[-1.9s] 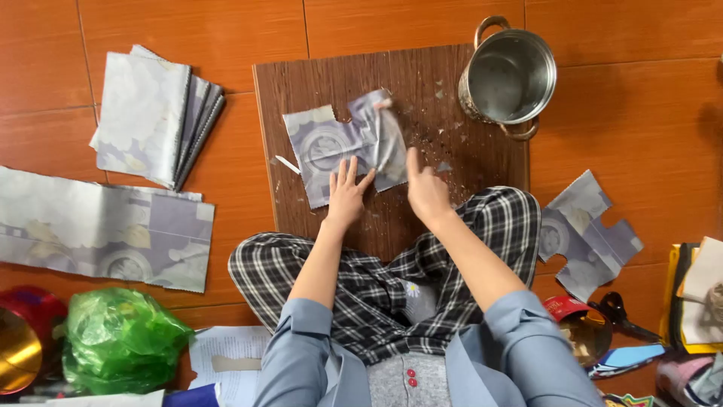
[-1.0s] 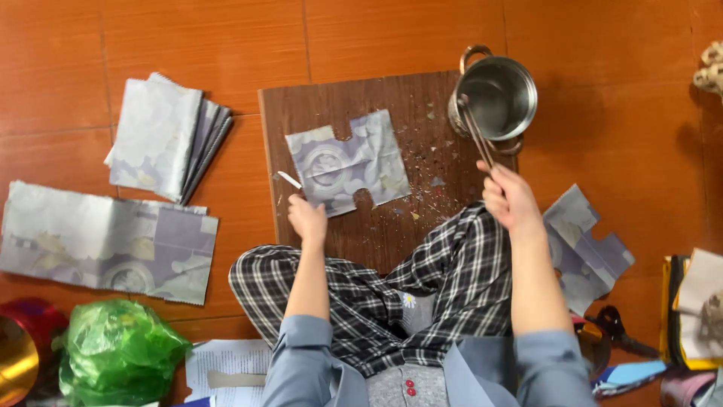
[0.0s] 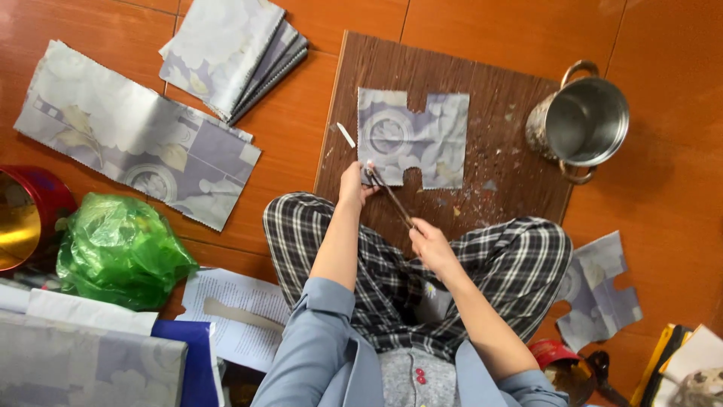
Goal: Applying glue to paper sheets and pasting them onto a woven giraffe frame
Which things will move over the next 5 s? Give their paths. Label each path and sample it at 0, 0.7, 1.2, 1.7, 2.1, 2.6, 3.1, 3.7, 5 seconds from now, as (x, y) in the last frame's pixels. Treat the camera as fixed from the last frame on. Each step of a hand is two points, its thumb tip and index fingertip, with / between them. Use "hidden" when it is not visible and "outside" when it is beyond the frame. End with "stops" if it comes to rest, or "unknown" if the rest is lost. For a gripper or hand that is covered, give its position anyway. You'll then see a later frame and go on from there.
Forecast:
wooden glue sticks with swab tips: (392, 198) (434, 186) (464, 217) (481, 189) (483, 133) (586, 150) (512, 157) (409, 112) (440, 147)
right hand: (412, 230)/(407, 219) (443, 218)/(436, 210) (472, 253)/(469, 244) (485, 236)/(487, 213) (484, 183)/(489, 155) (584, 180)/(585, 170) (526, 207)/(524, 191) (431, 158)/(423, 133) (451, 193)/(451, 170)

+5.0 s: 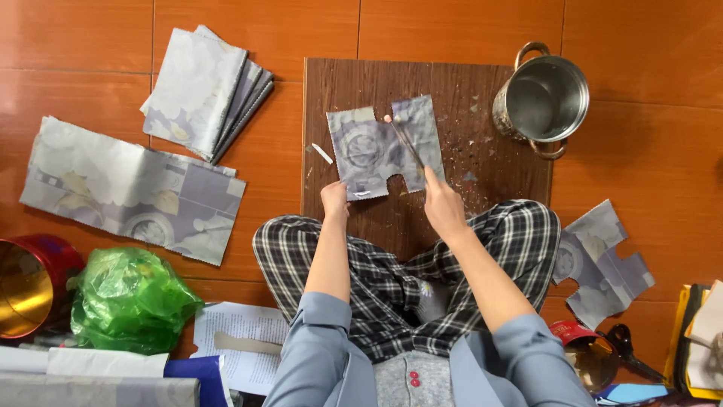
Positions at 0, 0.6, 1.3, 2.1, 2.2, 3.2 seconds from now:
wooden glue sticks with swab tips: (408, 147) (410, 153) (376, 165) (393, 165) (386, 152) (422, 132)
right hand: (427, 188)/(423, 167) (428, 183)/(425, 173) (400, 205)/(395, 188) (414, 202)/(409, 189) (404, 185)/(400, 173) (440, 170)/(439, 158)

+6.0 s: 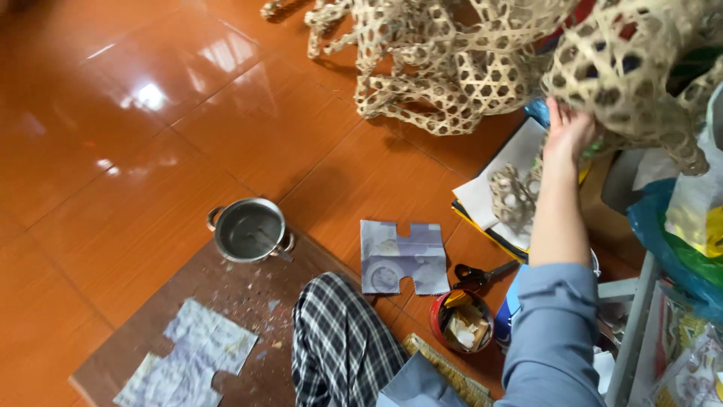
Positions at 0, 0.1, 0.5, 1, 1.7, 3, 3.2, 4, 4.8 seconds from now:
notched grey-purple paper sheet: (190, 360) (190, 360) (190, 360) (190, 360) (190, 360) (190, 360) (193, 368) (188, 369) outside
woven bamboo giraffe frame: (627, 68) (620, 69) (517, 96) (199, 304) outside outside outside outside outside
right hand: (588, 102)/(582, 98) (592, 121)/(581, 107) (530, 162)/(537, 139) (328, 257)/(318, 245) outside (232, 340)/(234, 328) (238, 347)/(244, 333) (202, 373)/(194, 362) outside

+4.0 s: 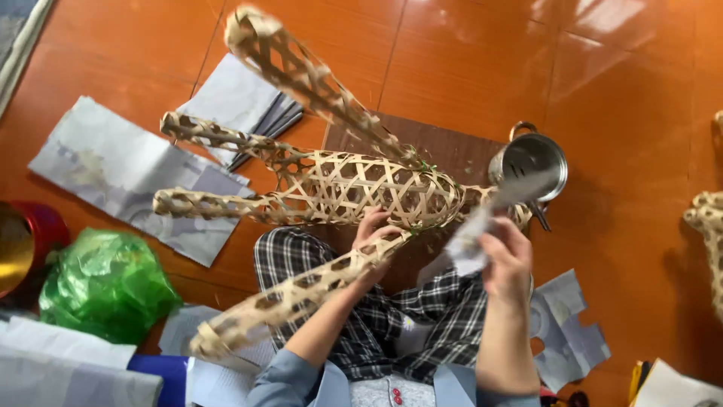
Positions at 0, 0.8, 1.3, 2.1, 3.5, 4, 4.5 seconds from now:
notched grey-purple paper sheet: (480, 226) (415, 203) (412, 199) (412, 203) (407, 213) (422, 200) (412, 183)
left hand: (398, 250)/(385, 220) (388, 156)/(378, 154) (367, 155)/(369, 148) (348, 160)/(350, 156) (356, 175)/(355, 170) (361, 170)/(358, 169) (366, 160)/(359, 164)
right hand: (477, 238)/(481, 225) (435, 203)/(435, 194) (432, 198)/(431, 194) (429, 196)/(428, 194) (463, 199)/(469, 235) (483, 177)/(485, 187) (418, 202)/(424, 196)

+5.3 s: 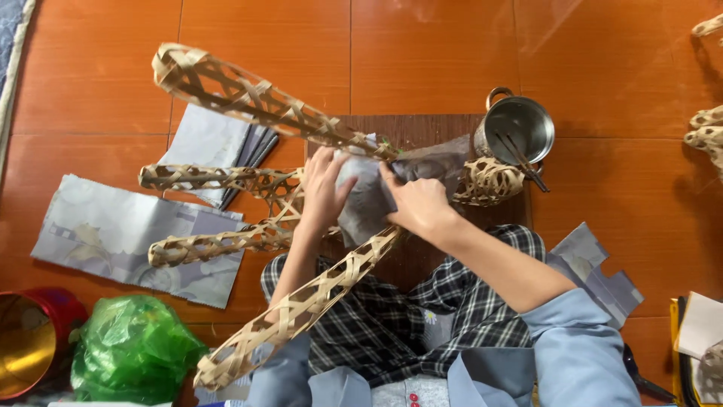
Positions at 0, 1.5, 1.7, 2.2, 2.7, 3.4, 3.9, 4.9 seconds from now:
notched grey-purple paper sheet: (395, 187) (405, 159) (404, 150) (391, 138) (387, 136) (396, 199) (406, 208) (414, 213)
woven bamboo giraffe frame: (350, 198) (360, 188) (369, 176) (348, 176) (340, 179) (350, 204) (355, 210) (370, 210)
left hand: (357, 181)/(349, 166) (363, 148)/(366, 156) (366, 144)/(372, 145) (352, 130)/(356, 122) (401, 215)/(385, 182) (401, 186)/(403, 152) (418, 191)/(412, 176) (420, 183)/(421, 165)
right hand: (383, 220)/(384, 170) (394, 198)/(398, 153) (399, 191)/(403, 146) (406, 158)/(403, 129) (399, 154)/(396, 128) (429, 208)/(429, 186) (436, 159)/(437, 175) (437, 154)/(411, 164)

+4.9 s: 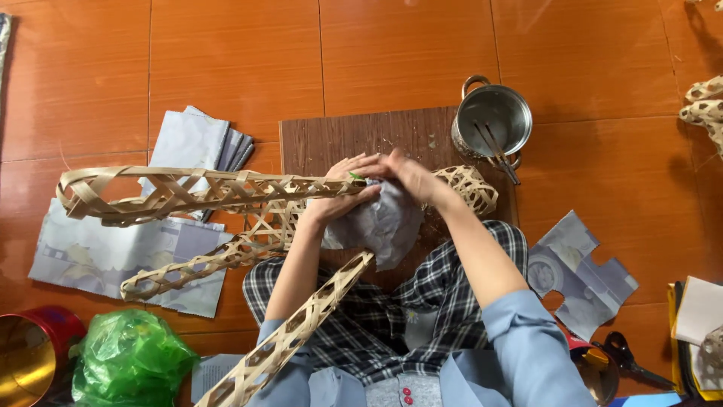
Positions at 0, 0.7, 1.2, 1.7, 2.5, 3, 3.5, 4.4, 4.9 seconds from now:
notched grey-purple paper sheet: (378, 220) (326, 182) (326, 190) (338, 195) (311, 139) (164, 137) (215, 91) (199, 76) (219, 85)
woven bamboo giraffe frame: (333, 220) (323, 225) (323, 235) (330, 234) (317, 205) (254, 137) (273, 111) (250, 79) (269, 86)
folded grey-purple paper sheet: (186, 149) (186, 149) (186, 149) (186, 149) (186, 149) (186, 149) (186, 149) (195, 209) (350, 236)
left hand: (382, 190)/(383, 170) (257, 171)/(287, 130) (259, 178)/(284, 147) (275, 180)/(292, 157) (258, 147)/(254, 124) (237, 164)/(238, 147) (249, 180)/(233, 178) (240, 250)/(243, 252) (415, 265)/(412, 271)
right hand: (394, 161)/(375, 169) (352, 287)/(365, 211) (385, 258)/(390, 217) (406, 247)/(413, 206) (435, 229)/(420, 219) (386, 294)/(367, 257) (342, 184)/(336, 184) (298, 166)/(302, 155) (390, 252)/(381, 221)

